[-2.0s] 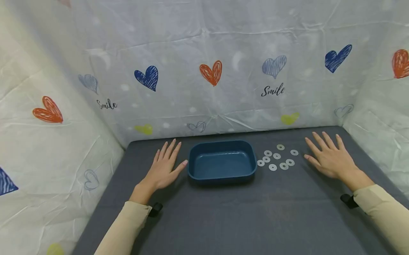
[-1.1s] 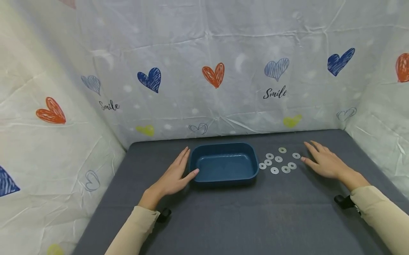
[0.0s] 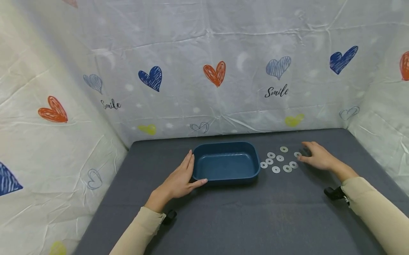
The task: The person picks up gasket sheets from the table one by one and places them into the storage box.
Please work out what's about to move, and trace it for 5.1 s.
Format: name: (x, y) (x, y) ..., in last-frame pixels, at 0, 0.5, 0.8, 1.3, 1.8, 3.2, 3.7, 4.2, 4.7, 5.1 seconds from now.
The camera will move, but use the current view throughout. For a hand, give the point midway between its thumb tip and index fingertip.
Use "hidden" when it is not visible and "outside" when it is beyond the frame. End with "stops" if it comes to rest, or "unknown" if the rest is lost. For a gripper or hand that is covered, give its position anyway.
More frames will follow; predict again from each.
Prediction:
round silver washer gasket: (298, 154) (298, 154) (297, 155) (296, 155) (296, 156) (292, 153) (287, 153) (282, 152) (278, 152) (275, 151)
right hand: (284, 149) (283, 151) (282, 152) (282, 153) (281, 154) (277, 152) (272, 152) (267, 152) (263, 152) (260, 152)

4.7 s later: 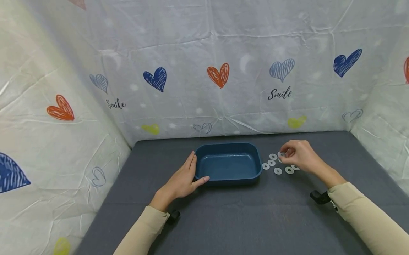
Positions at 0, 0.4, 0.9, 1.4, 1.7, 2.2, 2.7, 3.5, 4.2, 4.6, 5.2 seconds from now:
round silver washer gasket: (281, 154) (277, 154) (269, 153) (258, 153) (253, 154) (240, 156) (229, 157) (215, 158) (208, 158) (208, 160) (205, 164)
right hand: (265, 155) (262, 154) (254, 153) (244, 153) (238, 155) (226, 157) (214, 157) (202, 157) (194, 157) (193, 159) (192, 163)

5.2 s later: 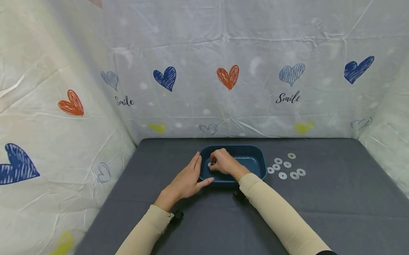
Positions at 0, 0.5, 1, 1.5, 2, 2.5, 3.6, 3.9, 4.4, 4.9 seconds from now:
right hand: (197, 164) (197, 164) (200, 162) (213, 162) (226, 167) (241, 168) (278, 171) (282, 171) stops

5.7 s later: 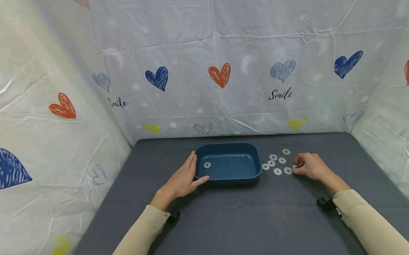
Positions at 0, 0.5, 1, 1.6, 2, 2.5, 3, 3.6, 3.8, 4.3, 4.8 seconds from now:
round silver washer gasket: (295, 167) (296, 168) (296, 164) (288, 160) (284, 160) (278, 159) (271, 158) (263, 159) (261, 160) (252, 162) (244, 162)
right hand: (279, 167) (280, 167) (279, 163) (272, 159) (269, 159) (262, 159) (256, 158) (248, 159) (245, 160) (237, 162) (229, 162)

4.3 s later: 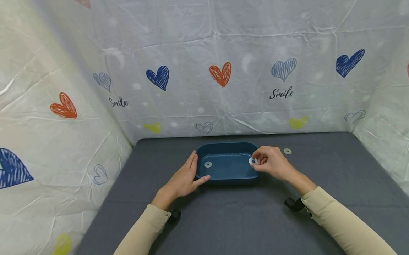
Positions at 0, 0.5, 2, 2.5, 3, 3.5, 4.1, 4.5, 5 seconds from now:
round silver washer gasket: (253, 161) (245, 161) (217, 164) (212, 164) (209, 171) stops
right hand: (238, 161) (230, 162) (203, 164) (198, 163) (195, 170) (195, 170) (201, 169) (210, 167) (218, 168)

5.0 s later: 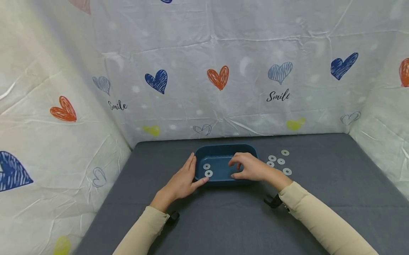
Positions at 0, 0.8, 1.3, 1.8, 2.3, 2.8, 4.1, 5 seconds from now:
right hand: (217, 170) (237, 171) (254, 168) (264, 169) (269, 169) stops

